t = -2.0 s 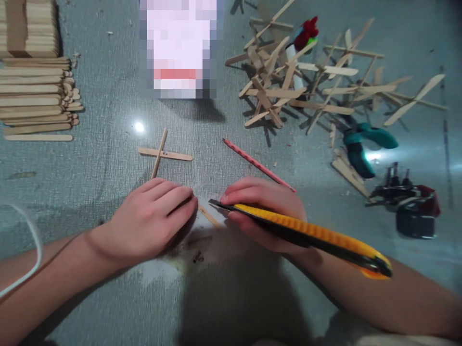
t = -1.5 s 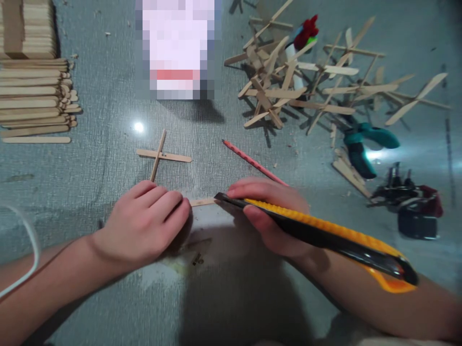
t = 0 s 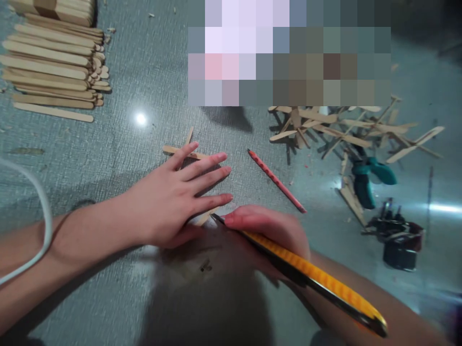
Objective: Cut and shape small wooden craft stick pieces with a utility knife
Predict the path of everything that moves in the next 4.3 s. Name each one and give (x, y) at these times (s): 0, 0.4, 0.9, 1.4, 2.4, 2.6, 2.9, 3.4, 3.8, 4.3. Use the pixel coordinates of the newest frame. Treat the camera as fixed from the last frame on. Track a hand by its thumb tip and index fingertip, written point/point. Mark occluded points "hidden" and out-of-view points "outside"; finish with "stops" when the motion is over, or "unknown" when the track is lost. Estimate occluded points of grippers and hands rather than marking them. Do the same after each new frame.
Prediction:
yellow and black utility knife: (300, 269) (290, 270) (285, 282) (287, 273) (282, 277) (277, 285) (282, 286) (279, 286) (277, 286) (275, 276)
left hand: (197, 225)/(229, 199) (199, 226)/(227, 199) (201, 223)/(228, 200) (206, 225)/(230, 199) stops
right hand: (230, 233)/(225, 236) (228, 237)/(216, 233) (226, 240)/(213, 240) (230, 235)/(222, 237) (226, 241)/(209, 232) (224, 243)/(209, 238) (225, 244)/(212, 238) unknown

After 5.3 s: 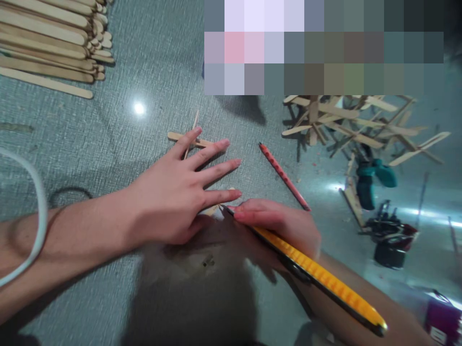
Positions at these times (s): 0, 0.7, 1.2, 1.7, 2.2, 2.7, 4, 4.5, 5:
right hand: (236, 225)/(228, 228) (236, 236)/(227, 230) (238, 223)/(235, 223) (236, 231)/(223, 220) (236, 233)/(222, 222) (238, 233)/(227, 221) unknown

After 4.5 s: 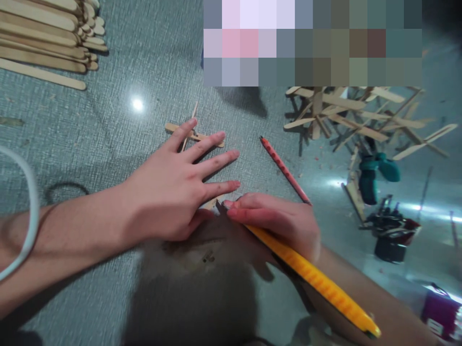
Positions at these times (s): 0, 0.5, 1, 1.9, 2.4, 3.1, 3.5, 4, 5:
yellow and black utility knife: (300, 264) (305, 258) (298, 261) (312, 261) (317, 258) (309, 261) (317, 262) (330, 269) (312, 242)
right hand: (235, 229)/(221, 220) (238, 225)/(228, 221) (234, 234)/(220, 225) (236, 219)/(237, 218) (238, 220)/(238, 219) (244, 227)/(229, 223) (248, 223)/(231, 225) (254, 235)/(241, 226) (288, 257)/(277, 222)

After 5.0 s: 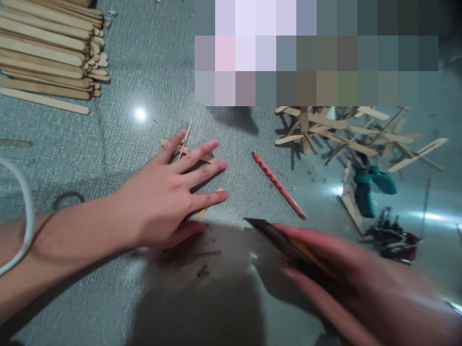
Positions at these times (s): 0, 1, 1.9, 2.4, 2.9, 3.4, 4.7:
yellow and black utility knife: (303, 259) (270, 247) (271, 247) (267, 245) (267, 245) (265, 250) (268, 249)
right hand: (282, 274)/(268, 238) (262, 250)/(239, 224) (265, 248)/(243, 221) (261, 248)/(241, 222) (261, 247)/(238, 221) (262, 251)/(242, 227) (259, 253)/(241, 225)

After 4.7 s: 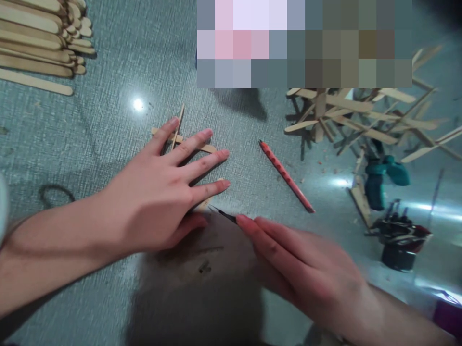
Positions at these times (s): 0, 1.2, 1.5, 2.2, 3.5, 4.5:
yellow and black utility knife: (276, 246) (274, 253) (282, 253) (272, 244) (270, 243) (270, 249)
right hand: (264, 249)/(247, 221) (274, 257)/(248, 225) (277, 255)/(258, 225) (269, 247)/(235, 218) (268, 248)/(234, 217) (271, 247)/(228, 213)

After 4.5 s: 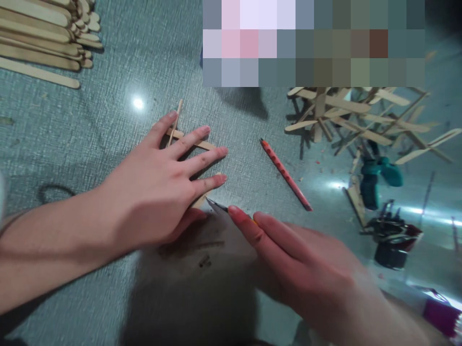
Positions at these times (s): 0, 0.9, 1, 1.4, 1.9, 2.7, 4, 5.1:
yellow and black utility knife: (271, 241) (267, 234) (266, 234) (264, 234) (263, 243) (289, 189) (308, 261) (267, 259)
small wooden craft stick: (200, 200) (199, 199) (199, 199) (200, 199) (199, 200) (211, 194) (215, 188) (217, 199)
left hand: (209, 208)/(219, 179) (205, 208)/(215, 181) (205, 209)/(216, 181) (202, 208)/(217, 179) (198, 206)/(217, 178) (216, 196)/(217, 194) (204, 192)/(194, 201) (206, 215)/(211, 206)
right hand: (271, 240)/(230, 207) (258, 237)/(236, 205) (258, 236)/(236, 206) (259, 239)/(236, 210) (265, 249)/(229, 207) (280, 199)/(278, 172) (259, 260)/(250, 219) (266, 273)/(263, 237)

